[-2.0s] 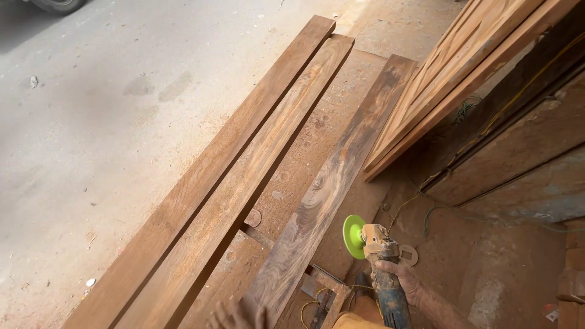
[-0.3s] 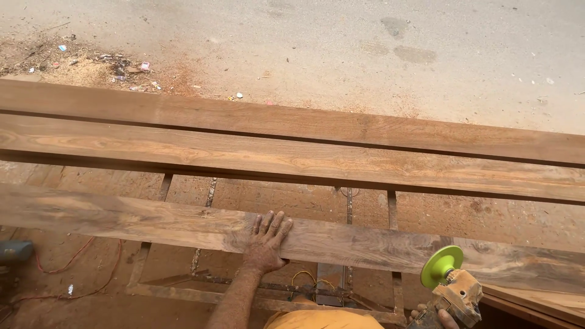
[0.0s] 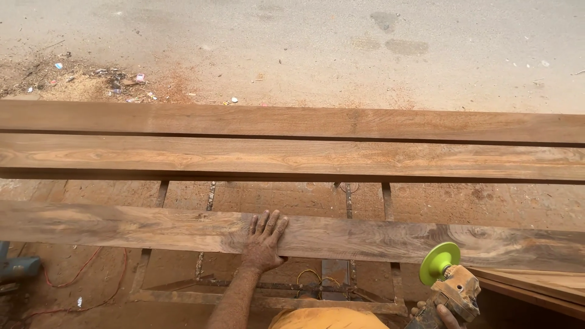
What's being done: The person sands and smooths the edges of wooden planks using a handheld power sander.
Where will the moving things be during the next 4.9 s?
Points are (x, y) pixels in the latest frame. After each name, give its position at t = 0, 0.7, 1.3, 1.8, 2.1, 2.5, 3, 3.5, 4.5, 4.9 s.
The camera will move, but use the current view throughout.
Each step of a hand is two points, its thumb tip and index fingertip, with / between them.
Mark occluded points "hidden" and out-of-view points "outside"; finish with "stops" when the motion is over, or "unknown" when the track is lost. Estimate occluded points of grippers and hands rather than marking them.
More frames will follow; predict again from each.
angle grinder sander with green disc: (448, 297) (438, 301) (428, 304) (440, 292) (427, 256) (410, 258) (409, 255) (415, 267) (407, 275) (421, 287)
dark-grained wooden plank: (297, 236) (297, 236) (297, 236) (297, 236) (297, 236) (297, 236) (297, 236) (297, 236) (297, 236) (310, 243)
left hand: (287, 261)/(286, 218) (286, 264)/(283, 216) (271, 259)/(270, 213) (314, 253)/(306, 224) (399, 305)/(389, 264) (386, 305)/(375, 267) (387, 298)/(377, 258) (402, 298)/(418, 257) unknown

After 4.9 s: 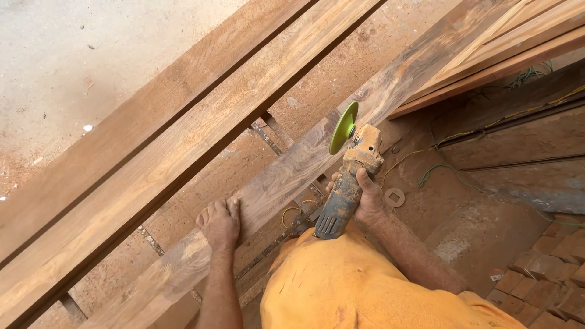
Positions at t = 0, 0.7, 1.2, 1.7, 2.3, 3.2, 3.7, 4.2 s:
angle grinder sander with green disc: (353, 174) (384, 172) (411, 148) (446, 118) (463, 106) (455, 93) (460, 85) (446, 90)
dark-grained wooden plank: (270, 190) (277, 179) (294, 156) (302, 130) (302, 130) (302, 138) (307, 166) (312, 191)
left hand: (236, 198)/(222, 198) (225, 189)/(220, 199) (234, 176)/(221, 181) (246, 152)/(228, 159) (237, 157)/(226, 162) (241, 165)/(234, 170) unknown
right hand: (365, 171)/(343, 169) (396, 168)/(371, 166) (426, 143)/(399, 145) (459, 109)/(432, 115) (488, 98)/(448, 105) (467, 86)/(441, 94) (473, 75)/(444, 86) (442, 110)/(441, 97)

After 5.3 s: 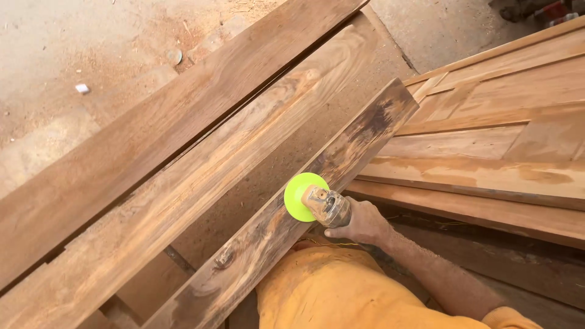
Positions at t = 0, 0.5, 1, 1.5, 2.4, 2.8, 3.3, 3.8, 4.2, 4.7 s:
angle grinder sander with green disc: (325, 206) (388, 113) (403, 113) (396, 115) (375, 137) (375, 131) (393, 123) (386, 169) (444, 113) (442, 95)
dark-grained wooden plank: hidden hidden (223, 266) (211, 264) (208, 263) (209, 264) (213, 267) (214, 261) (213, 267) (208, 269)
right hand: (332, 226)/(342, 195) (377, 113)/(384, 115) (392, 112)/(399, 115) (384, 126)/(394, 125) (359, 148)/(370, 142) (359, 145)/(369, 136) (380, 130)/(391, 127) (374, 185)/(386, 166) (434, 114)/(442, 112) (429, 95)/(437, 95)

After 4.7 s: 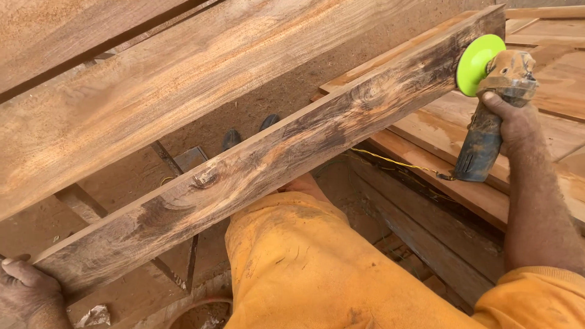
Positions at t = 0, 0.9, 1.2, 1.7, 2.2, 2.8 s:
angle grinder sander with green disc: (498, 96) (408, 172) (427, 155) (535, 91) (292, 227) (319, 225)
dark-grained wooden plank: (174, 212) (194, 196) (188, 196) (173, 215) (168, 187) (116, 210)
left hand: (8, 274)/(30, 266) (31, 249)/(49, 249) (34, 264)/(53, 257) (23, 283)/(40, 273) outside/(3, 267) outside
right hand: (486, 93)/(489, 93) (391, 192)/(405, 174) (408, 172)/(422, 155) (524, 81)/(522, 77) (287, 257)/(308, 216) (304, 239)/(320, 218)

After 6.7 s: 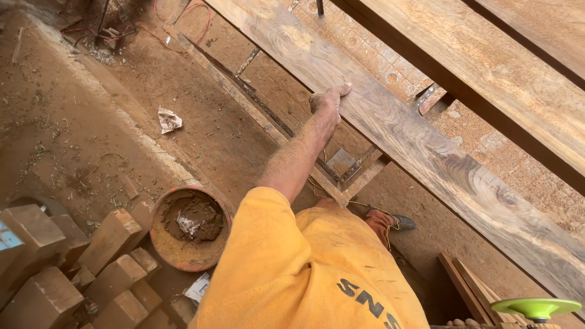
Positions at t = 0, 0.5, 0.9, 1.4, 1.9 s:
dark-grained wooden plank: (375, 114) (350, 94) (351, 83) (338, 61) (325, 50)
left hand: (349, 85)/(330, 94) (323, 55)/(297, 63) (306, 22)/(277, 35) outside/(254, 2) outside/(242, 7)

